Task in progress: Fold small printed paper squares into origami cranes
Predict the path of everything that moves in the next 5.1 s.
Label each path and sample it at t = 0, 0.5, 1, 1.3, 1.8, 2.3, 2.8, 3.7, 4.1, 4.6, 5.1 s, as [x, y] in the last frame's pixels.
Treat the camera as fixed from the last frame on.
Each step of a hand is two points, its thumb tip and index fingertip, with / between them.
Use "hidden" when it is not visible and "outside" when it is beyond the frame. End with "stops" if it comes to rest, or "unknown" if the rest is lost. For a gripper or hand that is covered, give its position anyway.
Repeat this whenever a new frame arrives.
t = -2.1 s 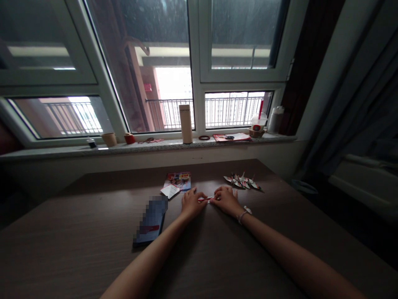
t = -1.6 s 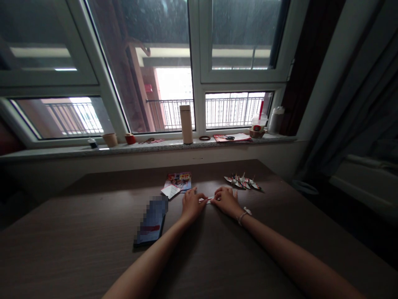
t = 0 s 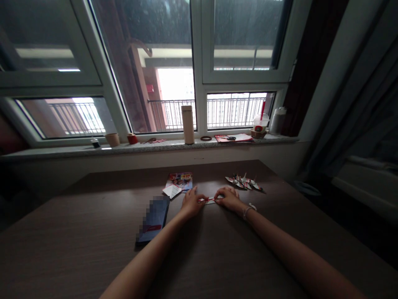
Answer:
red and white folded origami paper: [210, 200] [211, 200] [211, 200] [211, 200] [211, 200] [211, 200] [211, 200] [211, 200] [210, 199] [209, 201] [211, 190]
right hand: [216, 201]/[214, 199] [212, 200]/[214, 199] [215, 202]/[214, 198] [218, 201]/[215, 197] [217, 200]/[215, 199] [213, 201]/[215, 199] [220, 201]/[216, 197] [218, 200]/[215, 200] [215, 199]/[214, 198] [213, 199]/[213, 199] [216, 191]/[217, 193]

